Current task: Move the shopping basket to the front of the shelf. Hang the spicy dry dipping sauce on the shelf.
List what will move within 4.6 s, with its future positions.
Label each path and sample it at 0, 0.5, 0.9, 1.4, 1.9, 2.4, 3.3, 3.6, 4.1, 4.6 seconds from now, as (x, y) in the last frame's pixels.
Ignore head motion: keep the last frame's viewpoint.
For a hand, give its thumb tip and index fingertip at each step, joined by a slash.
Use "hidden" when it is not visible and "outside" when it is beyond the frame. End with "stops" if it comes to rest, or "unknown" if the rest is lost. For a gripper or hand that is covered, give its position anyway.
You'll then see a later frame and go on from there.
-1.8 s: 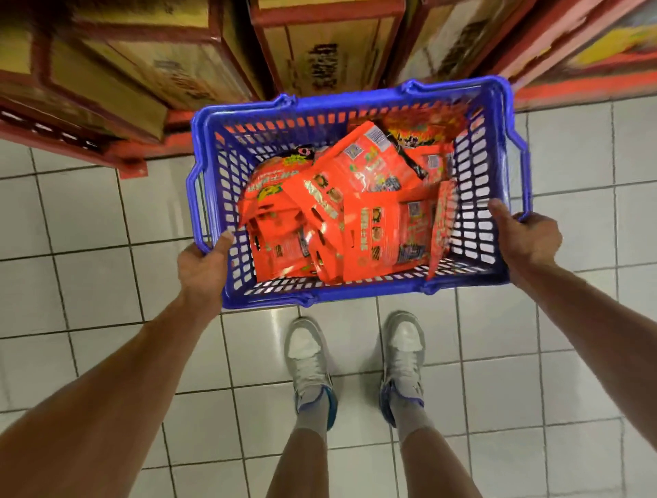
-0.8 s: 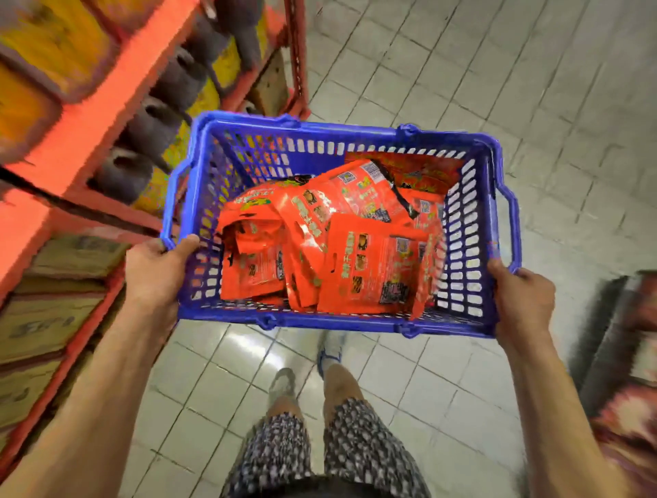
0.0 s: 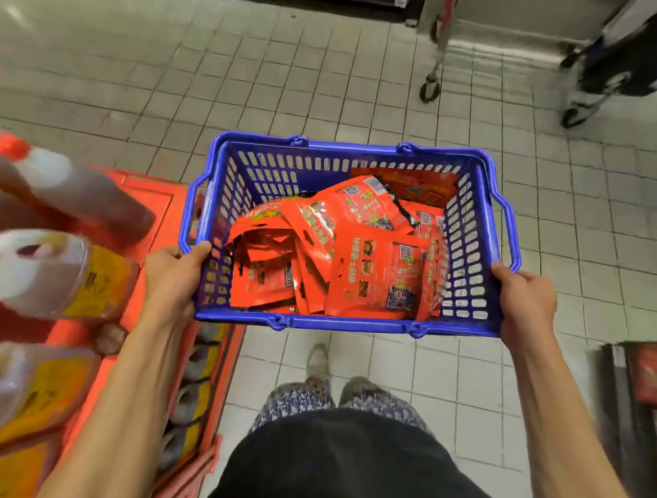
blue shopping basket: (349, 236) (346, 49) outside outside outside outside (338, 0) stops
red spicy dipping powder packet: (431, 277) (431, 277) (431, 277) (431, 277) (431, 277) (431, 277) (431, 277) (358, 3) outside outside
red spicy dipping powder packet: (375, 274) (375, 274) (375, 274) (375, 274) (375, 274) (375, 274) (375, 274) (375, 274) (375, 274) (345, 22)
left hand: (208, 244)/(201, 256) (238, 53)/(235, 61) outside outside outside outside outside outside outside outside
right hand: (492, 266)/(489, 277) (449, 50)/(450, 68) outside outside outside outside outside/(378, 1) (348, 3)/(358, 7) outside (344, 9)/(345, 8)

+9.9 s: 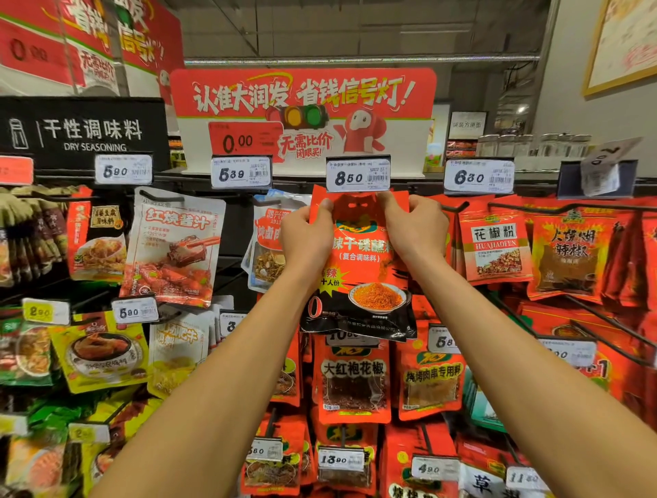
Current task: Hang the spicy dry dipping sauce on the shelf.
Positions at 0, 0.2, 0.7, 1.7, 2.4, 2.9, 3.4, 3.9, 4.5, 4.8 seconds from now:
red spicy dipping powder packet: (358, 265) (358, 267) (356, 265) (365, 227) stops
left hand: (325, 196)/(330, 228) (325, 200)/(329, 225) (334, 261)/(332, 254) (337, 244)/(341, 245) outside outside outside outside outside outside
right hand: (382, 185)/(401, 210) (383, 189)/(399, 210) (386, 247)/(390, 253) (410, 247)/(407, 253) outside outside outside outside outside outside

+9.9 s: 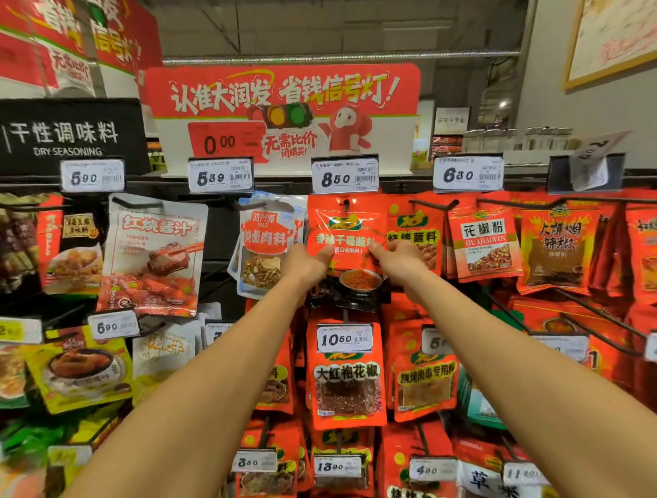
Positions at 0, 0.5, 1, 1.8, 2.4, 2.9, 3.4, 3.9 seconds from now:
left hand: (331, 244)/(322, 251) (353, 285)/(359, 292) outside outside outside outside outside outside
right hand: (369, 239)/(377, 254) (484, 303)/(484, 313) outside outside outside outside outside outside

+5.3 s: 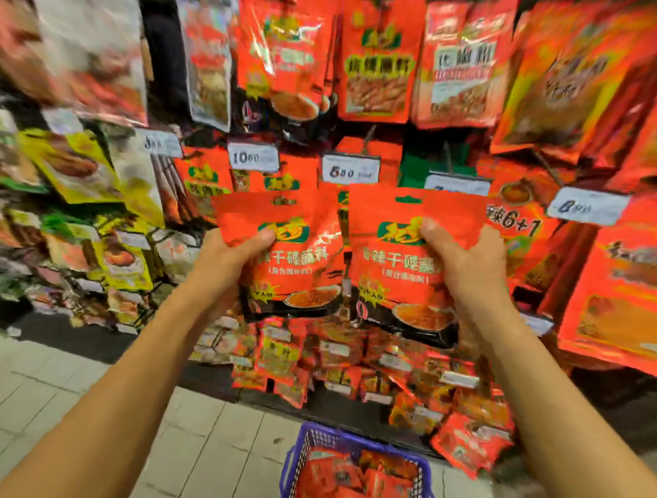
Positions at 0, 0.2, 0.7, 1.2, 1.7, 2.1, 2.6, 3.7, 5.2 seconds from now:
red spicy dipping powder packet: (287, 255) (245, 195) (197, 101) (212, 102) (223, 83) (257, 87) (248, 87) (282, 75) hidden
red spicy dipping powder packet: (411, 262) (375, 200) (286, 86) (276, 76) (297, 85) (308, 122) hidden hidden hidden
left hand: (271, 236)/(274, 219) (231, 157)/(236, 150) (178, 45)/(191, 53) (188, 39)/(194, 43) (198, 2)/(204, 18) outside/(227, 10) (237, 89)/(239, 63) (267, 78)/(253, 54) outside
right hand: (425, 218)/(424, 214) (395, 124)/(388, 131) (266, 0)/(270, 24) outside/(268, 14) outside/(293, 8) outside/(287, 12) (257, 62)/(304, 50) (306, 54)/(327, 64) outside

